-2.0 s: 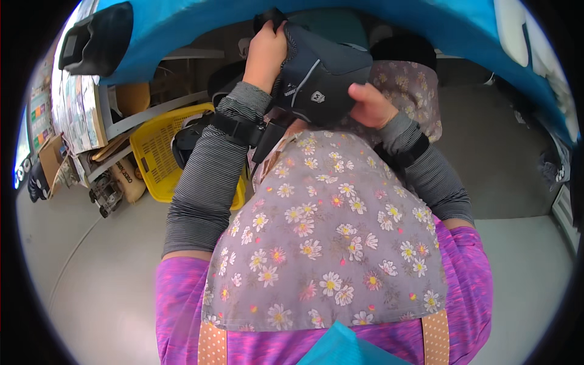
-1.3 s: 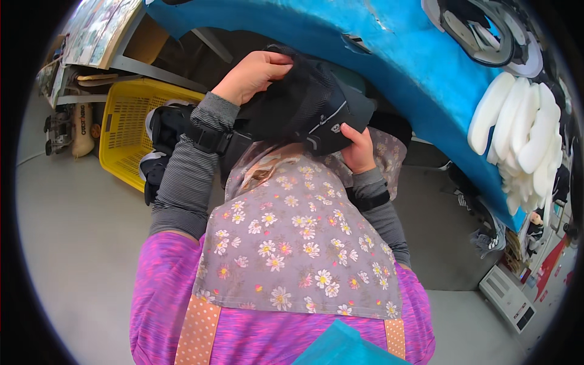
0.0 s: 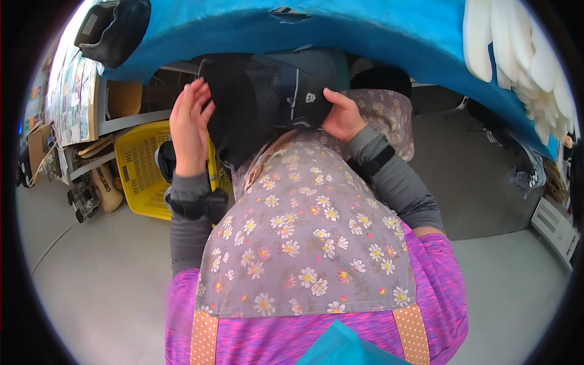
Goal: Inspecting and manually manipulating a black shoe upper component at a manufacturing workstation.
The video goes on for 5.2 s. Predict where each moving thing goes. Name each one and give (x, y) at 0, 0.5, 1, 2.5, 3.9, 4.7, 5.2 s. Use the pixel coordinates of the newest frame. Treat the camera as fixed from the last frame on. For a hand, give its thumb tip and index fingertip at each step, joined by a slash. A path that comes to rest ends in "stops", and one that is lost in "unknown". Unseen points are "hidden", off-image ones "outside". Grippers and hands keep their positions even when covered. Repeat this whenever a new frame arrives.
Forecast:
black shoe upper with mesh lining: (271, 97) (269, 93) (292, 80) (299, 84) (296, 85) (296, 88) (300, 90)
left hand: (191, 84)/(205, 75) (227, 64)/(224, 56) (262, 34)/(250, 39) (271, 43)/(258, 43) (269, 42)/(256, 41) (269, 43)/(257, 43) (264, 46)/(254, 44)
right hand: (322, 87)/(303, 83) (308, 96)/(300, 83) (308, 93)/(302, 77) (307, 102)/(295, 87) (308, 99)/(295, 85) (308, 102)/(296, 86) (313, 102)/(300, 87)

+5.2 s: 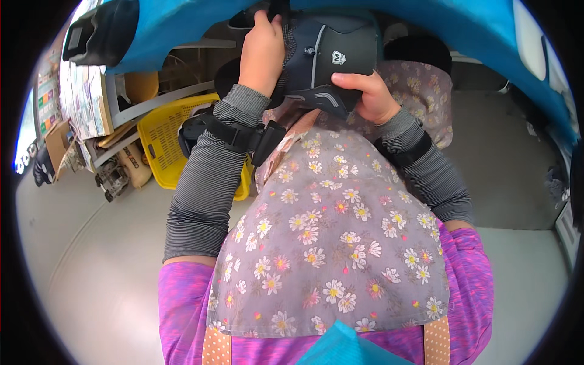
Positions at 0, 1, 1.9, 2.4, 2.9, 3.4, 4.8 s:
black shoe upper with mesh lining: (321, 62) (296, 55) (286, 59) (285, 54) (287, 58) (285, 63) (312, 52)
left hand: (275, 15)/(265, 14) (248, 61)/(260, 54) (234, 77)/(233, 48) (217, 81)/(214, 36) (222, 65)/(217, 38) (184, 88)/(186, 82) (278, 10)/(267, 10)
right hand: (334, 78)/(320, 60) (343, 63)/(331, 46) (345, 60)/(332, 45) (345, 64)/(332, 46) (344, 60)/(330, 46) (355, 53)/(336, 47) (357, 44)/(328, 38)

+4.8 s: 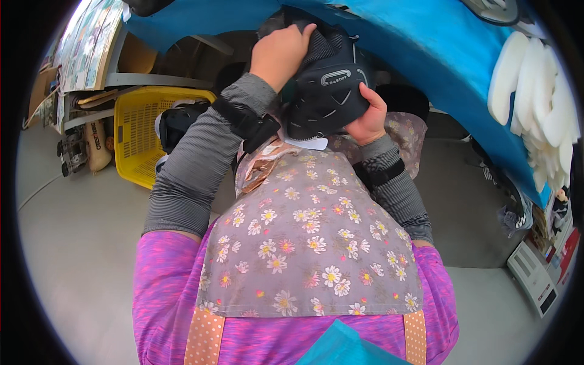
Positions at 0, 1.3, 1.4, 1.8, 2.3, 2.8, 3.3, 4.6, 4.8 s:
black shoe upper with mesh lining: (321, 78) (320, 83) (320, 84) (325, 87) (324, 89) (323, 90) (323, 88) (323, 90) (318, 85)
left hand: (308, 33)/(297, 29) (321, 33)/(306, 31) (314, 33)/(302, 31) (301, 48)/(325, 29) (322, 44)/(307, 42) (307, 54)/(321, 38) (293, 65)/(318, 35) (320, 51)/(304, 53) (288, 66)/(309, 34)

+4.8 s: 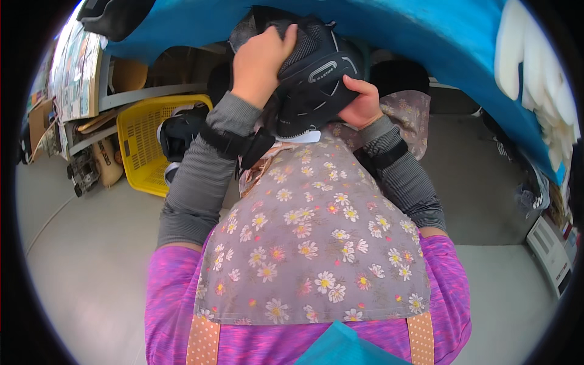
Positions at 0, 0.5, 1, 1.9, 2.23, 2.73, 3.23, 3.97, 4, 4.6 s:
black shoe upper with mesh lining: (306, 73) (309, 72) (311, 72) (303, 70) (302, 72) (295, 67) (302, 74) (305, 74) (305, 74) (301, 71)
left hand: (271, 57)/(287, 20) (295, 29)/(278, 26) (288, 35)/(273, 25) (277, 29)/(263, 31) (299, 28)/(273, 35) (263, 23)/(273, 2) (261, 27)/(278, 10) (273, 33)/(289, 14) (272, 33)/(288, 14) (274, 30)/(279, 15)
right hand: (345, 72)/(321, 63) (353, 73)/(323, 62) (351, 73)/(324, 61) (339, 73)/(320, 58) (338, 65)/(306, 58) (335, 57)/(309, 50) (342, 64)/(317, 56) (340, 62)/(318, 55) (340, 62)/(318, 55) (332, 59)/(313, 52)

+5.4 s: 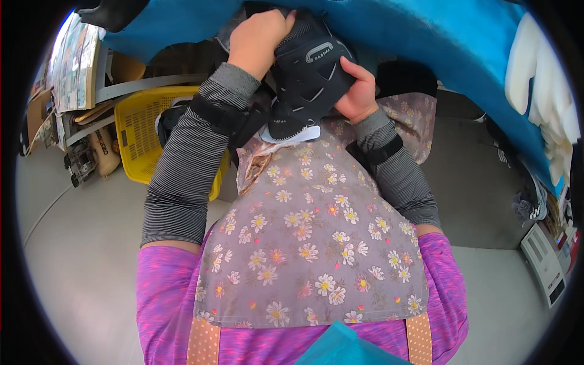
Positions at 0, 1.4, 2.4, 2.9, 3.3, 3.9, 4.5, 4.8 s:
left hand: (271, 28)/(292, 5) (298, 8)/(283, 15) (295, 6)/(279, 15) (297, 17)/(293, 14) (293, 2)/(274, 15) (269, 25)/outside (291, 19)/(279, 24) (292, 17)/(281, 10)

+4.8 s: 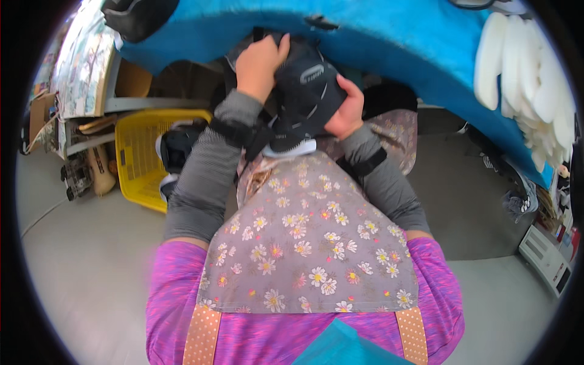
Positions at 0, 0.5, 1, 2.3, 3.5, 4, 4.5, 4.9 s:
black shoe upper with mesh lining: (303, 89) (294, 107) (363, 112) (403, 94) (414, 92) (390, 97) (370, 76) (322, 104)
left hand: (289, 48)/(280, 42) (207, 77)/(210, 72) (269, 16)/(263, 8) (287, 3)/(315, 18) (260, 7)/(296, 11) (291, 12)/(288, 11) outside (314, 42)/(302, 15)
right hand: (340, 75)/(314, 67) (404, 147)/(321, 98) (418, 188)/(354, 142) (481, 169)/(477, 188) (487, 146)/(453, 80) (470, 149)/(444, 99) (339, 176)/(334, 131) (328, 186)/(308, 127)

